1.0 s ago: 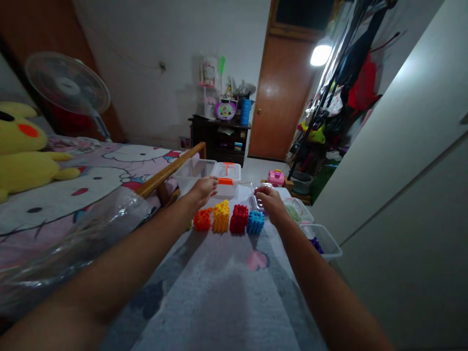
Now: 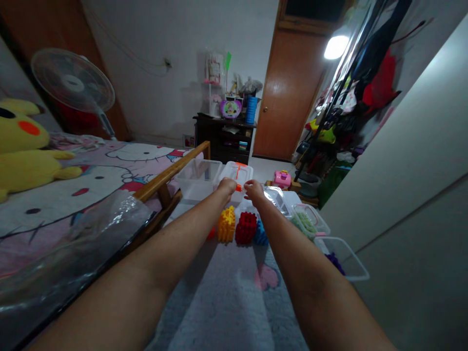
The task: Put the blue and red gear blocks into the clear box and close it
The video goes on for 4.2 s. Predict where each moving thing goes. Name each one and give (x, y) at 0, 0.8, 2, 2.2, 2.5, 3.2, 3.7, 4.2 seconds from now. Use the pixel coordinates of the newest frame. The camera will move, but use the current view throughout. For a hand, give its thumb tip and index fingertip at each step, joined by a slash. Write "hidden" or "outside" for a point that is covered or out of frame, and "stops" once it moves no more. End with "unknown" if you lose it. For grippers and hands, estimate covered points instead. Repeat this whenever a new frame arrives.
clear box with orange latches: (236, 187) (275, 221) outside outside outside outside (206, 331) (213, 329)
clear lid with orange handle: (238, 174) (287, 193) (228, 341) (227, 339) (225, 336) outside outside (310, 343)
left hand: (242, 174)/(238, 174) (239, 223)/(241, 202) (191, 295)/(197, 285) (182, 293)/(189, 286) (183, 298)/(188, 281) (173, 300)/(181, 279) (166, 301)/(172, 280) (169, 304)/(178, 279)
right hand: (243, 186)/(244, 184) (327, 208)/(326, 203) (284, 302)/(269, 288) (286, 303)/(269, 291) (293, 294)/(281, 286) (258, 308)/(254, 314) (346, 339)/(334, 324) (320, 325)/(312, 310)

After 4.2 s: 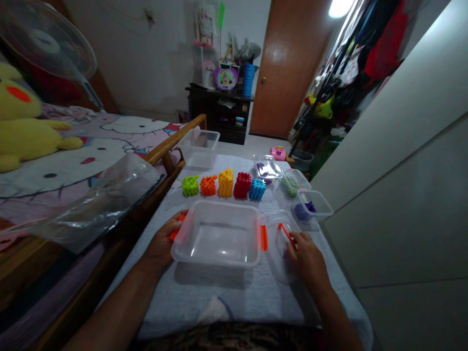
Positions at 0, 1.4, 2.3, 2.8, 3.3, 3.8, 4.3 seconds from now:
clear box with orange latches: (219, 236) (226, 241) (231, 246) (229, 243) (232, 246) (230, 244) (231, 239)
clear lid with orange handle: (283, 244) (273, 246) stops
blue square gear block stack: (257, 185) (254, 187) (225, 219) (205, 242) (207, 241) (203, 247) (203, 247)
left hand: (187, 224)/(191, 212) (191, 224)/(196, 215) (193, 227)/(198, 216) (192, 227)/(197, 217) (191, 228)/(198, 217) (191, 227)/(198, 217) (198, 216)/(198, 209)
right hand: (292, 240)/(288, 235) (257, 195)/(254, 184) (234, 234)/(222, 212) (214, 253)/(207, 236) (213, 251)/(215, 238) (215, 250)/(211, 236) (261, 194)/(259, 190)

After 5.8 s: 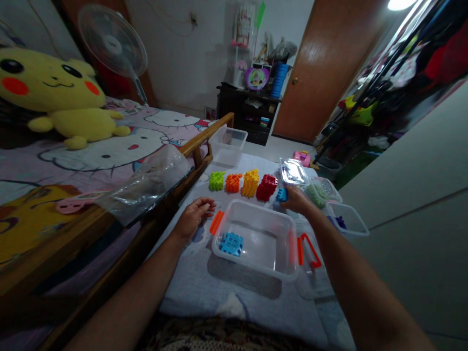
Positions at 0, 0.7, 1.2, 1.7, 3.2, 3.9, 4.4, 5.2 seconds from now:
blue gear block stack with round gear: (282, 196) (249, 234) (253, 238) (248, 238) (249, 233) (248, 233) (238, 233) (242, 246)
left hand: (212, 206)/(212, 203) (215, 210)/(215, 205) (216, 210)/(217, 206) (213, 207)/(216, 204) (232, 206)/(240, 202) stops
right hand: (283, 203)/(282, 197) (252, 248)/(253, 234) (262, 246)/(259, 234) (256, 241)/(254, 232) (256, 246)/(257, 233) (255, 240)/(257, 231) (240, 246)/(245, 230) (233, 238)/(234, 242)

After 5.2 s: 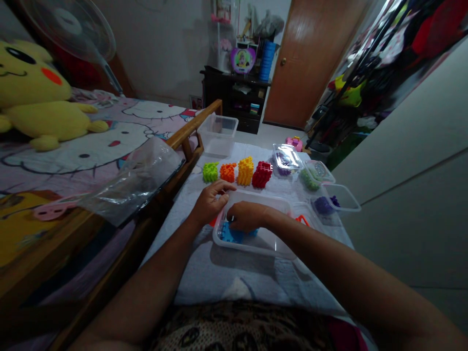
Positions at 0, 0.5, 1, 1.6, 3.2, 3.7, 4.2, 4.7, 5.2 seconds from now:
blue gear block stack with round gear: (243, 233) (243, 225) (237, 227) (247, 220) stops
right hand: (233, 227)/(234, 230) (258, 221)/(251, 217) (238, 241)/(236, 224) (253, 228)/(255, 219) (257, 229)/(254, 214) (253, 223)/(251, 212) (252, 229)/(244, 221) (261, 240)/(250, 244) (260, 245)/(245, 249)

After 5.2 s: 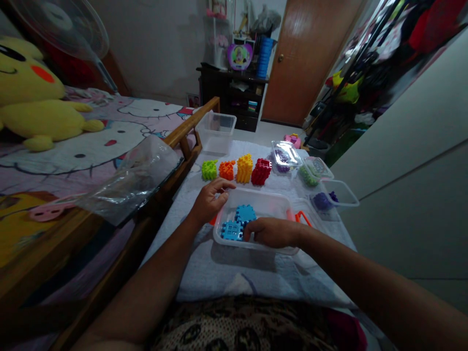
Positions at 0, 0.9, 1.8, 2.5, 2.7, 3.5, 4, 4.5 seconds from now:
right hand: (261, 241)/(245, 246) (263, 241)/(244, 246) (258, 226)/(254, 231) (246, 224)/(247, 212) (248, 220)/(250, 209) (252, 215)/(254, 209) (251, 225)/(247, 216) (254, 222)/(247, 215)

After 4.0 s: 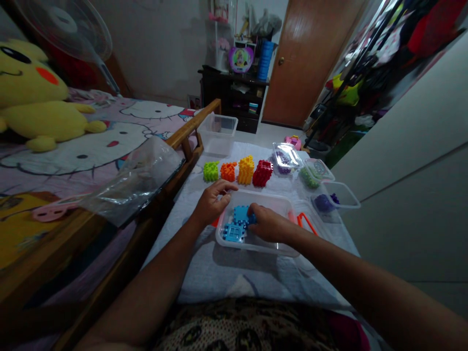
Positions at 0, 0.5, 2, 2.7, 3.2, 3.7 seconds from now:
red gear block stack: (264, 168) (264, 168) (264, 168) (261, 169) (262, 167) (262, 223)
right hand: (252, 227)/(249, 217) (255, 224)/(249, 216) (273, 192)/(266, 193) (263, 179)/(263, 166) (264, 174)/(265, 164) (270, 241)/(263, 223)

